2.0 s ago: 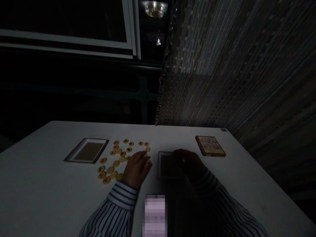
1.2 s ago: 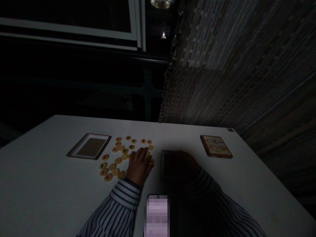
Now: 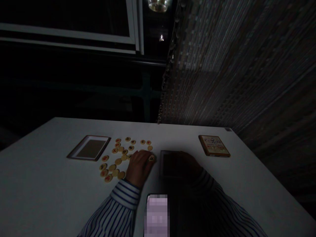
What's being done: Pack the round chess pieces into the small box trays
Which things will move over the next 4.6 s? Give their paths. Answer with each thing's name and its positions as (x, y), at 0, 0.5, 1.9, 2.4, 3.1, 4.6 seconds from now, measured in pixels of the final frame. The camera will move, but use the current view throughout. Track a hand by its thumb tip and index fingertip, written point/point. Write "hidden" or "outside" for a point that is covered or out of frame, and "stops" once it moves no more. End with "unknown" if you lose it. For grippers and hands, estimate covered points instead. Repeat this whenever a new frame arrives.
left hand: (153, 161)/(153, 155) (156, 164)/(156, 157) (171, 174)/(174, 168) (172, 175)/(176, 167) (170, 170)/(173, 165) (170, 169)/(175, 167)
right hand: (170, 162)/(168, 159) (178, 166)/(172, 161) (179, 170)/(175, 167) stops

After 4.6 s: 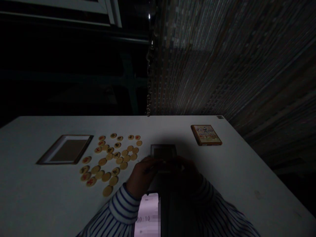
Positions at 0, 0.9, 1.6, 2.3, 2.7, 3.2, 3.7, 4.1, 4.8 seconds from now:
round wooden chess piece: hidden hidden (168, 161) (171, 159) (173, 158) (174, 158) (174, 159) hidden hidden
left hand: (160, 165)/(165, 162) (158, 164)/(161, 161) (154, 159)/(155, 155) (150, 160)/(151, 153) stops
right hand: (168, 165)/(166, 163) (168, 169)/(163, 162) (171, 167)/(166, 161) (175, 163)/(172, 157) (177, 164)/(174, 158) (179, 164)/(176, 159) (177, 166)/(174, 161) (177, 166)/(175, 163) (175, 168)/(176, 166)

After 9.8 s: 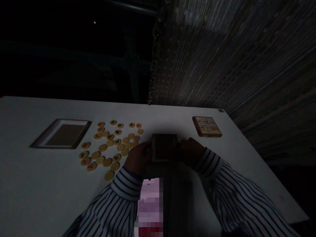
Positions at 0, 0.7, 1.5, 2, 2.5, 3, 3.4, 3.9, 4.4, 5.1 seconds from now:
right hand: (177, 156)/(175, 157) (177, 157)/(174, 159) (181, 155)/(178, 148) (179, 161)/(176, 150) (177, 160)/(174, 152) (177, 161)/(173, 154) (177, 161)/(173, 154) (177, 160)/(174, 155) (176, 158)/(175, 152) (176, 159)/(174, 152)

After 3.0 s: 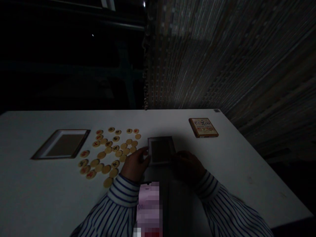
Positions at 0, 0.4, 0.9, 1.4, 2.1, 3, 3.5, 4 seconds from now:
left hand: (149, 156)/(149, 148) (149, 157)/(149, 148) (149, 157)/(149, 148) (149, 156)/(148, 148) (149, 156)/(148, 148) (105, 158)/(101, 151) (80, 170)/(81, 165) (111, 163)/(108, 155)
right hand: (175, 164)/(171, 157) (175, 163)/(171, 157) (175, 163)/(171, 157) (174, 160)/(172, 154) (173, 161)/(172, 154) (186, 156)/(184, 147) (177, 158)/(173, 152) (162, 157)/(158, 156)

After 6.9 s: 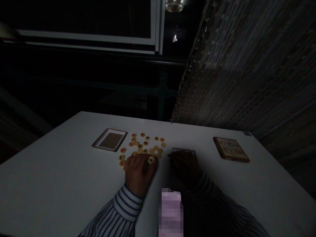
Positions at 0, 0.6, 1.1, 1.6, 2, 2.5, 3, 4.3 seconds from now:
round wooden chess piece with dark character: (151, 160) (166, 160) (177, 159) hidden hidden hidden hidden hidden
left hand: (153, 162)/(151, 157) (168, 162)/(165, 157) (178, 159)/(176, 155) (180, 167)/(181, 164) (182, 171)/(183, 165) (181, 168)/(183, 163) (180, 165)/(181, 162) (172, 160)/(173, 157)
right hand: (172, 160)/(168, 157) (193, 160)/(187, 159) (198, 162)/(191, 157) (191, 166)/(187, 162) (187, 166)/(183, 163) (189, 165)/(184, 163) (187, 169)/(182, 163) (190, 167)/(186, 163)

